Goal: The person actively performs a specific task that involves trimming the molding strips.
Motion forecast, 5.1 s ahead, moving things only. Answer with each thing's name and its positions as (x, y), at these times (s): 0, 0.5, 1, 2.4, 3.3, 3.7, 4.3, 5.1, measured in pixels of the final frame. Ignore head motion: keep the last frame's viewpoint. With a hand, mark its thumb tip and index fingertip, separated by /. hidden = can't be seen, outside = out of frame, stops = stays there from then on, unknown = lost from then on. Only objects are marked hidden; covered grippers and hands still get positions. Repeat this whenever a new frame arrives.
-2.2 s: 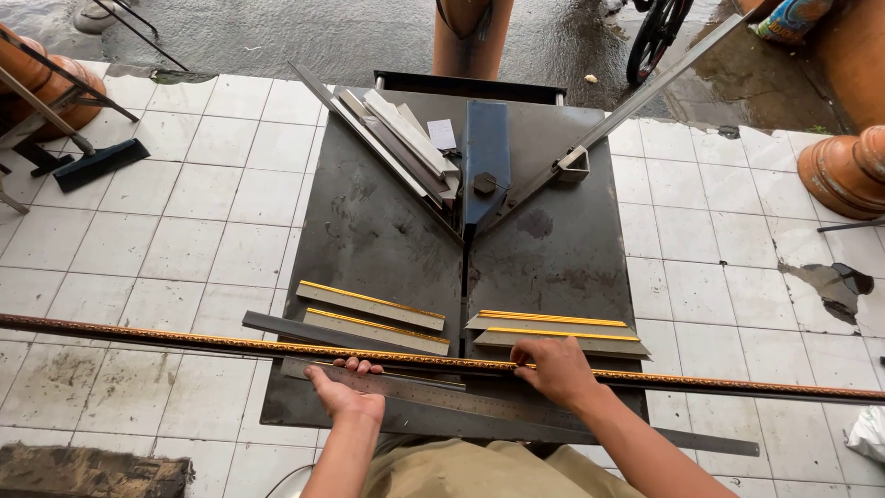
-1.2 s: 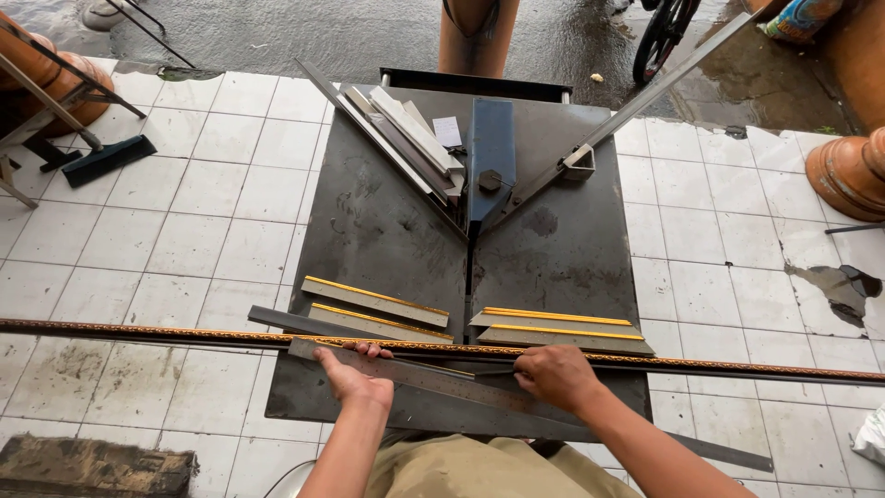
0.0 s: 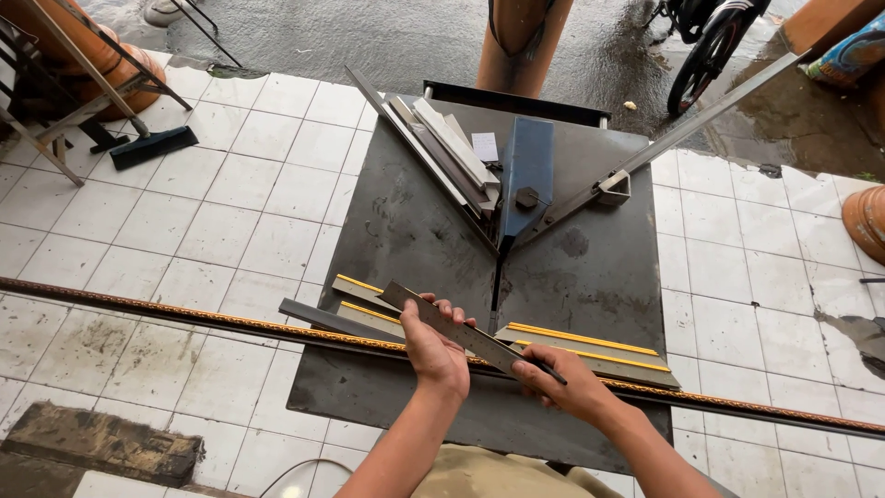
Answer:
long steel ruler: (574, 394) (575, 397) (573, 393) (565, 392) (599, 385) stops
black pencil: (542, 367) (544, 368) (546, 366) (548, 342) (555, 293) stops
short gray molding strip with gold edge: (454, 325) (458, 319) (454, 312) (447, 302) (436, 291) stops
left hand: (409, 303)/(430, 302) (404, 293)/(432, 293) (407, 289)/(436, 287) (396, 275)/(427, 280) (371, 268)/(400, 268) stops
right hand: (514, 363)/(525, 380) (513, 361)/(519, 382) (514, 360)/(515, 379) (530, 319)/(505, 342) (513, 303)/(513, 307) stops

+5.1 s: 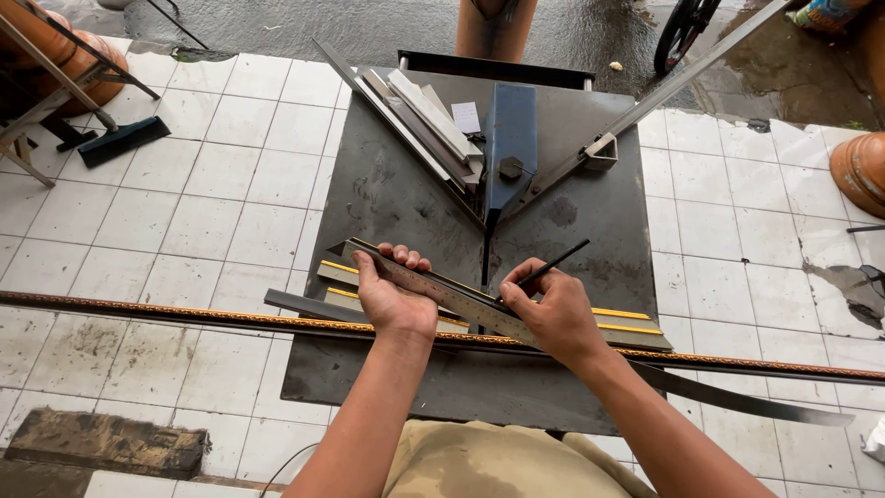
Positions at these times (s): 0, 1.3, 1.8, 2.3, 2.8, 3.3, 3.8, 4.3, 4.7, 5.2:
long steel ruler: (592, 360) (591, 364) (566, 340) (542, 357) (525, 377) (510, 383) (523, 383) stops
black pencil: (545, 270) (553, 273) (579, 349) (564, 367) (512, 388) (502, 379) hidden hidden hidden hidden
short gray molding strip with gold edge: (426, 275) (423, 280) (385, 287) (299, 293) (396, 269) (453, 327) (460, 341) (500, 296) (591, 288) (594, 278)
left hand: (354, 256)/(383, 253) (347, 262)/(376, 260) (303, 279)/(334, 279) (229, 304)/(251, 301) (329, 264)/(348, 261) (394, 313)/(410, 313) (389, 305)/(413, 313) (434, 264)/(479, 265) (553, 340)/(541, 305) (530, 313)/(536, 290)
right hand: (504, 282)/(504, 287) (514, 281)/(506, 286) (550, 329)/(550, 332) (535, 352)/(539, 355) (493, 371)/(486, 365) (518, 379)/(515, 366) (555, 365)/(550, 377) (525, 323)/(504, 334) (590, 308)/(574, 294) (583, 289)/(587, 294)

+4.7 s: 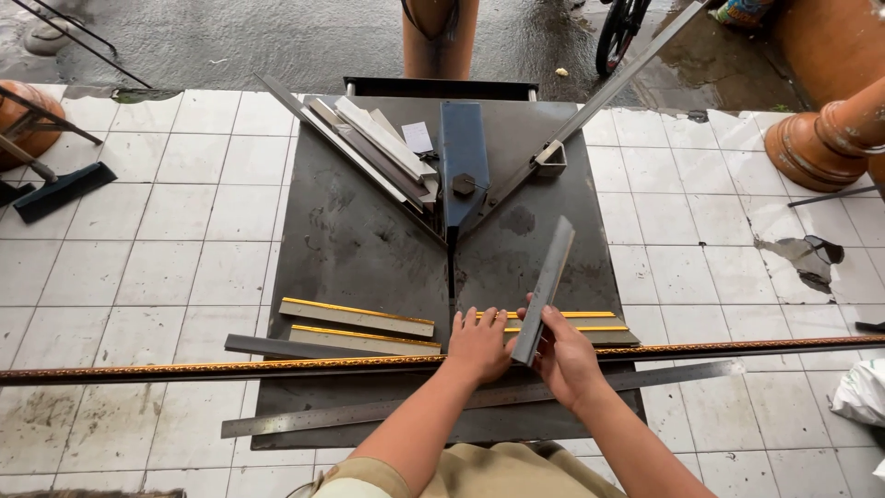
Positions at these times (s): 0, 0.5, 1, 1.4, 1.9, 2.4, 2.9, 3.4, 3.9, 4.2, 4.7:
short gray molding strip with gold edge: (543, 289) (547, 278) (514, 273) (504, 252) (491, 229) (478, 223) (475, 225) (474, 226) (472, 199) (472, 212) (481, 212)
left hand: (516, 345)/(502, 311) (486, 321)/(490, 297) (475, 321)/(472, 315) (451, 310)/(445, 287) (395, 267)/(365, 231) (401, 264)/(362, 227) (401, 263)/(362, 227) (401, 262)/(361, 226) (404, 231)/(365, 196) (401, 246)/(363, 209) (416, 259)/(409, 244)
right hand: (543, 309)/(529, 296) (537, 291)/(542, 294) (510, 272)/(524, 278) (504, 252)/(517, 256) (481, 229)/(502, 228) (477, 231)/(488, 212) (471, 240)/(485, 216) (473, 237)/(484, 219) (474, 207)/(484, 189) (473, 221)/(483, 201) (472, 231)/(482, 212)

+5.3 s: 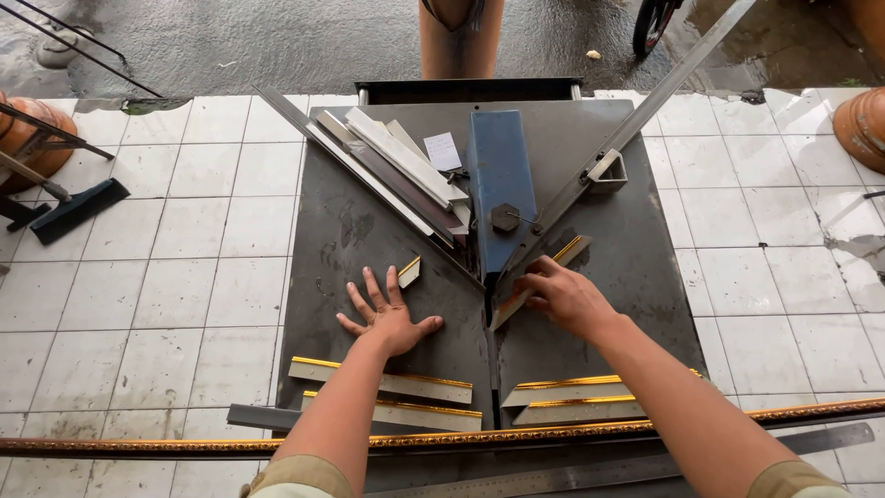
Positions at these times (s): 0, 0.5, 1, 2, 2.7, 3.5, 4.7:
short gray molding strip with gold edge: (539, 282) (534, 275) (530, 272) (532, 262) (531, 250) (530, 250) (544, 275)
left hand: (439, 320)/(392, 269) (440, 317)/(391, 266) (440, 316)/(391, 266) (441, 309)/(392, 260) (441, 299)/(393, 250) (439, 298)/(391, 250) (439, 305)/(390, 255)
right hand: (527, 300)/(521, 290) (521, 290)/(516, 290) (531, 280)/(546, 251) (525, 268)/(551, 238) (525, 258)/(551, 228) (523, 259)/(550, 229) (533, 284)/(522, 275)

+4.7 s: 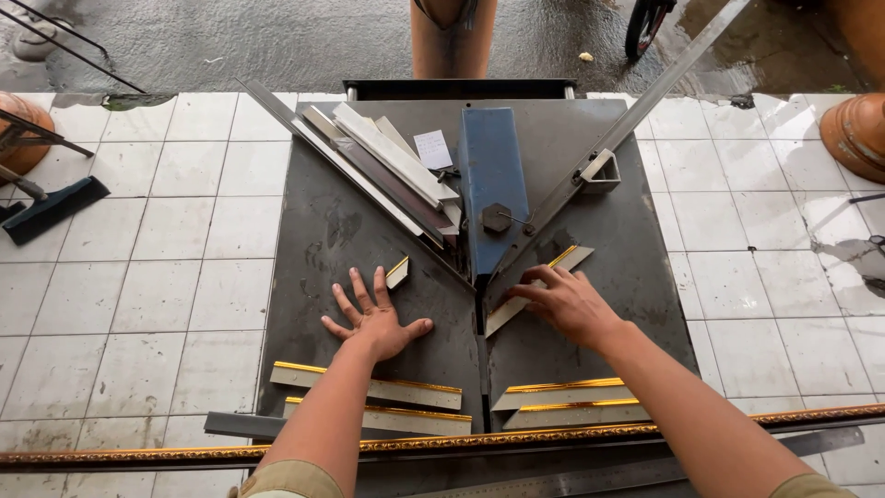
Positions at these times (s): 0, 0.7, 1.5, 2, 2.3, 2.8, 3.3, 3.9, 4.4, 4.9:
short gray molding strip with gold edge: (538, 289) (532, 285) (527, 263) (523, 267) (523, 269) (520, 239) (522, 247) (532, 251) (528, 264) (531, 264)
metal sliding stop block: (599, 172) (599, 172) (599, 172) (599, 172) (599, 172) (599, 172) (599, 172) (599, 172) (599, 172) (620, 156)
left hand: (429, 320)/(378, 268) (430, 318)/(378, 266) (431, 317)/(379, 265) (428, 317)/(378, 266) (428, 319)/(378, 267) (429, 283)/(380, 235) (429, 297)/(379, 247) (565, 309)/(557, 274) (613, 276)/(557, 250) (628, 284)/(566, 268)
right hand: (526, 299)/(515, 289) (518, 296)/(516, 296) (522, 267)/(549, 237) (518, 274)/(541, 243) (518, 274)/(541, 244) (517, 242)/(538, 213) (517, 254)/(540, 225) (542, 280)/(535, 259) (618, 226)/(600, 225) (575, 172)/(582, 167)

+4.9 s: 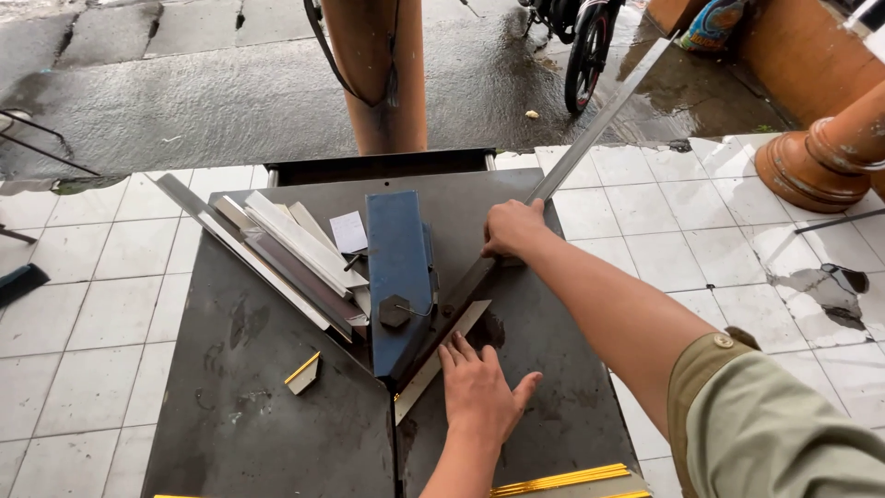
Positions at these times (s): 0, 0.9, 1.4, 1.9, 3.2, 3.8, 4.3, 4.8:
short gray molding strip with gold edge: (441, 360) (445, 360) (446, 359) (448, 359) (443, 361) (439, 361) (442, 363) (460, 400)
metal sliding stop block: (512, 246) (517, 247) (512, 253) (491, 283) (481, 285) (487, 284) (488, 288) (476, 290)
left hand: (540, 378)/(481, 360) (539, 372)/(479, 356) (536, 376)/(476, 352) (529, 375)/(479, 355) (515, 385)/(470, 362) (511, 391)/(468, 367) (510, 395)/(472, 362) (472, 422)/(490, 381)
right hand: (484, 256)/(492, 250) (511, 222)/(503, 229) (501, 222)/(485, 233) (471, 259)/(461, 264) (460, 278)/(472, 270) (471, 261)/(487, 256) (482, 260)/(484, 262) (523, 360)/(523, 351)

